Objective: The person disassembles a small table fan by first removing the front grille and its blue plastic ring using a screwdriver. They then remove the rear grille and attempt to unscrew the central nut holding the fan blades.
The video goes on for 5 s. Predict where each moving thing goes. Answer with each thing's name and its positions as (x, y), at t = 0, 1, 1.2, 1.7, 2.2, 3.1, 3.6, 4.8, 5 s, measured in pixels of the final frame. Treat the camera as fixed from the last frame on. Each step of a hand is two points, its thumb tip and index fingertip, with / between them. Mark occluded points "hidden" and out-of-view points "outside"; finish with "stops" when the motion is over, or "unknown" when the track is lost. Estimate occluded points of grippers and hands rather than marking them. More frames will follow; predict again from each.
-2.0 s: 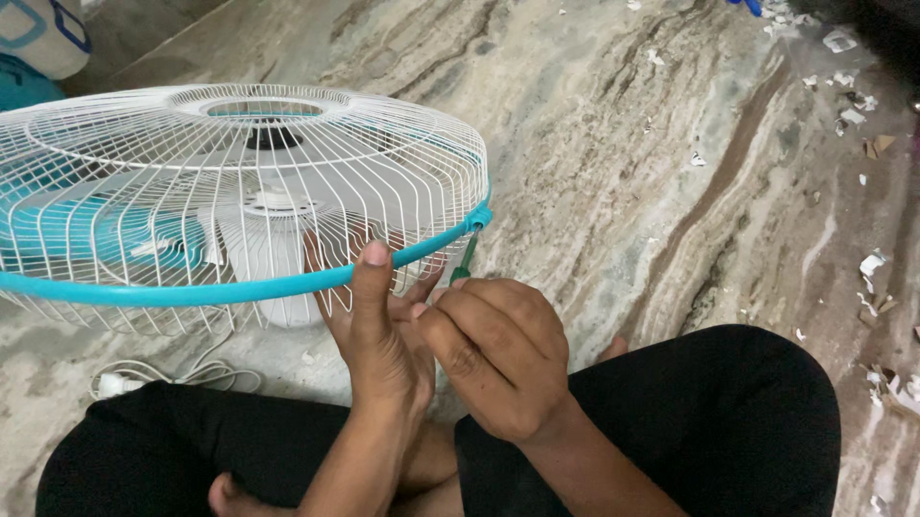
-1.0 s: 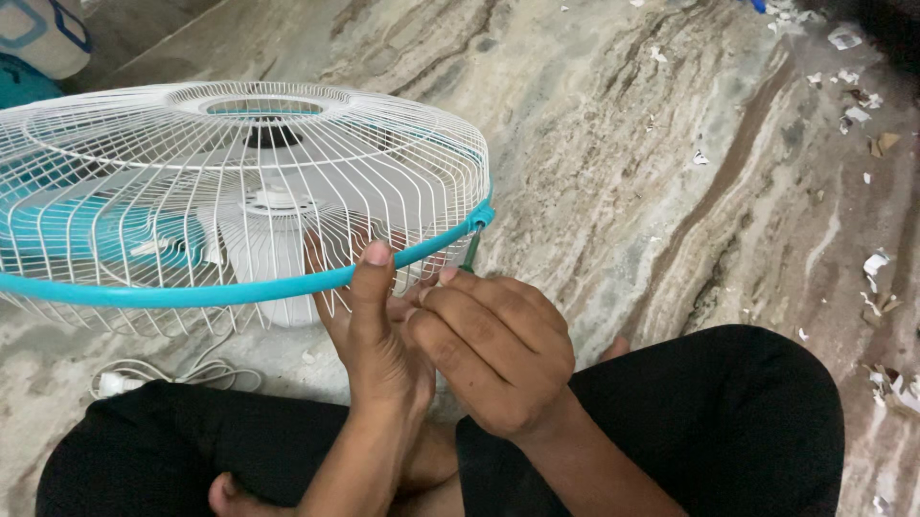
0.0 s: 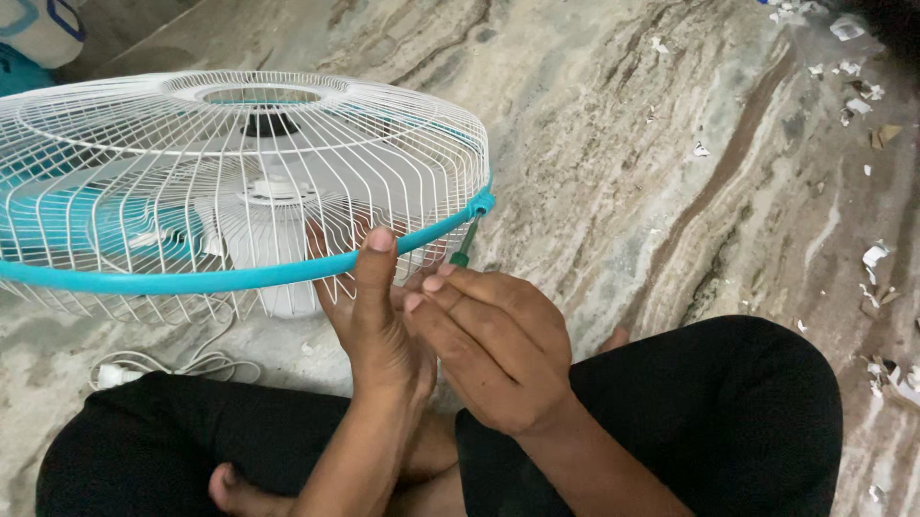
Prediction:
right hand: (411, 311)/(413, 297) (402, 319)/(406, 296) (390, 322)/(389, 298) (384, 331)/(406, 300) (395, 318)/(399, 301) (398, 328)/(397, 300) (392, 323)/(398, 297) (395, 315)/(407, 290) (400, 315)/(400, 292)

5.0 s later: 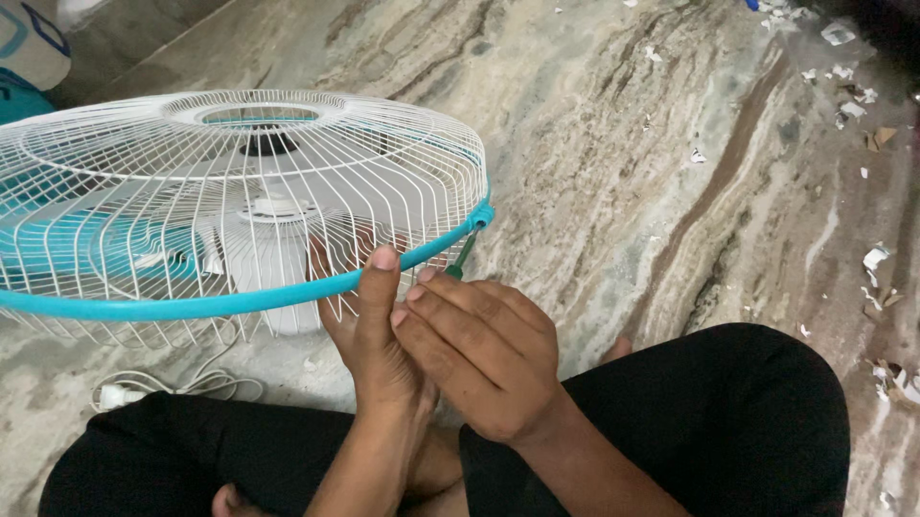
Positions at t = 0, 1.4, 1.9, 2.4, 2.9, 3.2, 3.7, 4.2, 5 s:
left hand: (386, 254)/(367, 233) (386, 257)/(356, 228) (389, 256)/(350, 231) (382, 257)/(355, 230) (385, 260)/(344, 232) (382, 255)/(360, 227) (384, 255)/(368, 231) (382, 259)/(349, 233) (383, 253)/(337, 227)
right hand: (401, 333)/(400, 310) (404, 325)/(403, 296) (405, 344)/(408, 321) (400, 337)/(399, 314) (409, 339)/(416, 320) (404, 340)/(396, 317) (407, 339)/(401, 308) (402, 340)/(399, 308) (411, 344)/(410, 316)

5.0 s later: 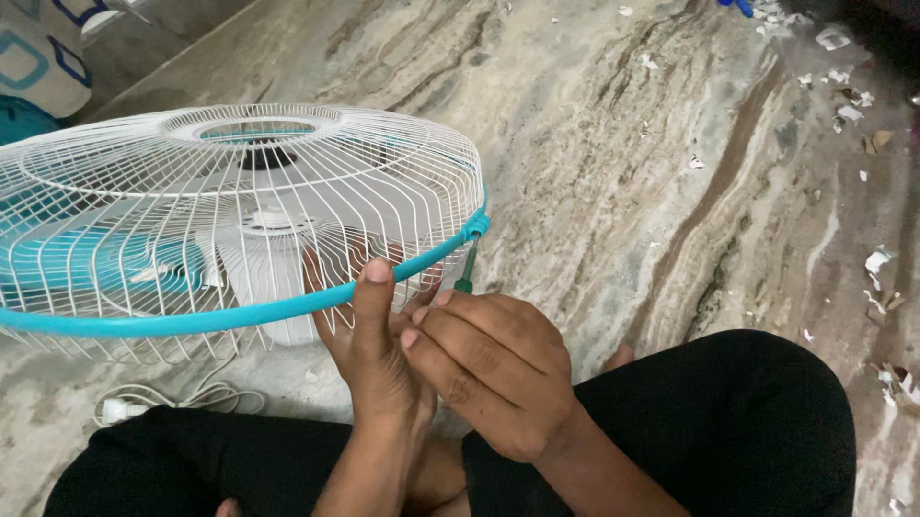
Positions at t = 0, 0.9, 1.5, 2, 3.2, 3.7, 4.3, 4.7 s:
left hand: (381, 264)/(336, 238) (379, 264)/(337, 239) (384, 273)/(343, 242) (385, 271)/(353, 246) (382, 269)/(348, 242) (382, 269)/(354, 238) (382, 268)/(353, 238) (384, 269)/(347, 244)

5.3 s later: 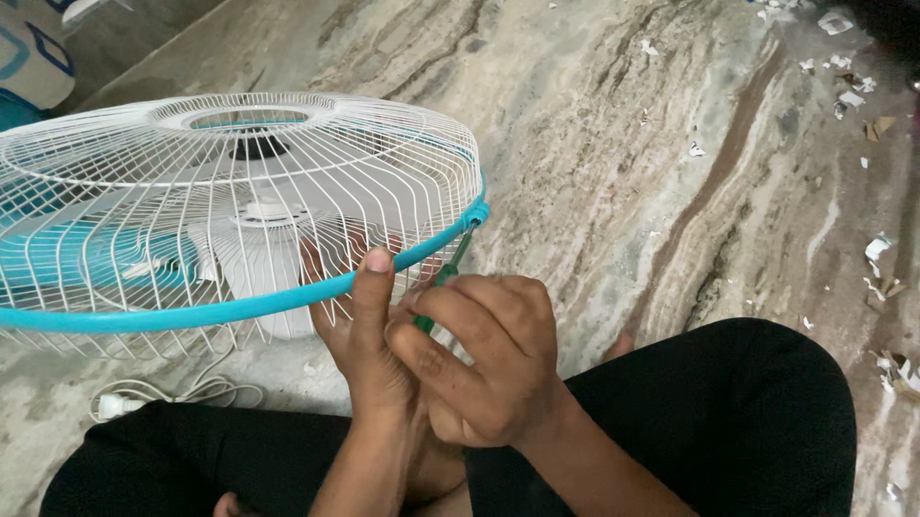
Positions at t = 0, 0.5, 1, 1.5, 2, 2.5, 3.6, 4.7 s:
small green screwdriver: (443, 280) (461, 278) (451, 277) (458, 283) (452, 283) (452, 279) (453, 278) (460, 287)
left hand: (380, 262)/(346, 235) (380, 256)/(333, 229) (380, 256)/(341, 232) (381, 263)/(341, 233) (380, 263)/(332, 237) (379, 260)/(339, 234) (379, 260)/(349, 234) (382, 261)/(327, 235)
right hand: (409, 357)/(396, 325) (401, 340)/(421, 316) (420, 343)/(430, 335) (411, 347)/(409, 319) (384, 371)/(395, 322) (425, 342)/(409, 313) (408, 341)/(401, 310) (411, 339)/(407, 321)

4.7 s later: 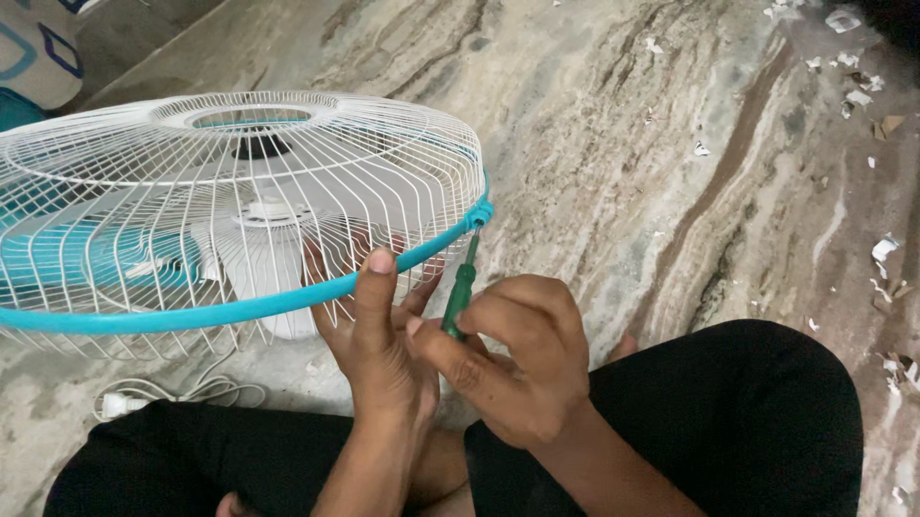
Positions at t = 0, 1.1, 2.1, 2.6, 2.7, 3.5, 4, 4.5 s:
small green screwdriver: (463, 286) (463, 283) (471, 266) (470, 308) (470, 313) (469, 323) (462, 337) (459, 337)
right hand: (413, 338)/(410, 320) (403, 362)/(414, 322) (433, 329)/(421, 299) (433, 345)/(424, 330) (460, 343)/(430, 328) (459, 362)/(429, 360) (411, 385)/(412, 377) (414, 389)/(409, 373)

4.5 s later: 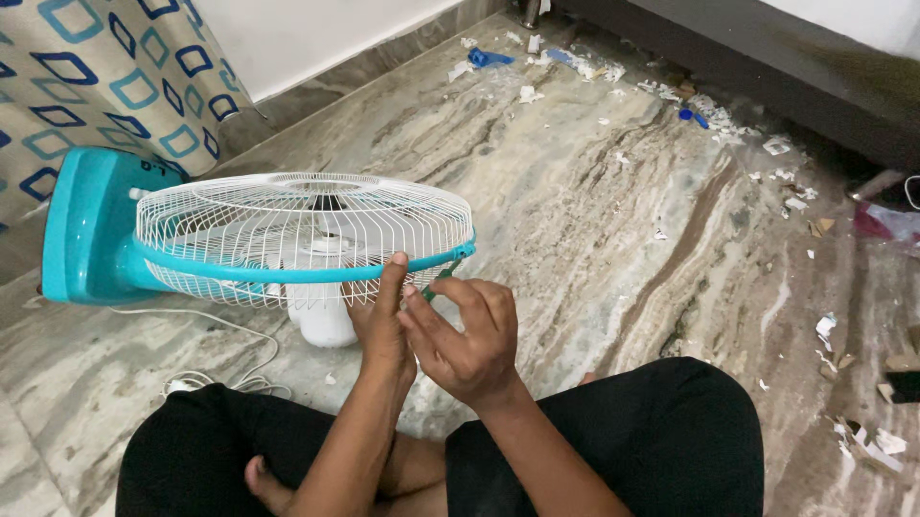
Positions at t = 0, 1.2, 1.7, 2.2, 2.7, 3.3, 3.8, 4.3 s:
right hand: (412, 312)/(410, 292) (414, 307)/(408, 287) (426, 310)/(404, 289) (427, 308)/(412, 282) (424, 312)/(409, 288) (429, 309)/(411, 288) (435, 309)/(415, 283) (420, 312)/(407, 293)

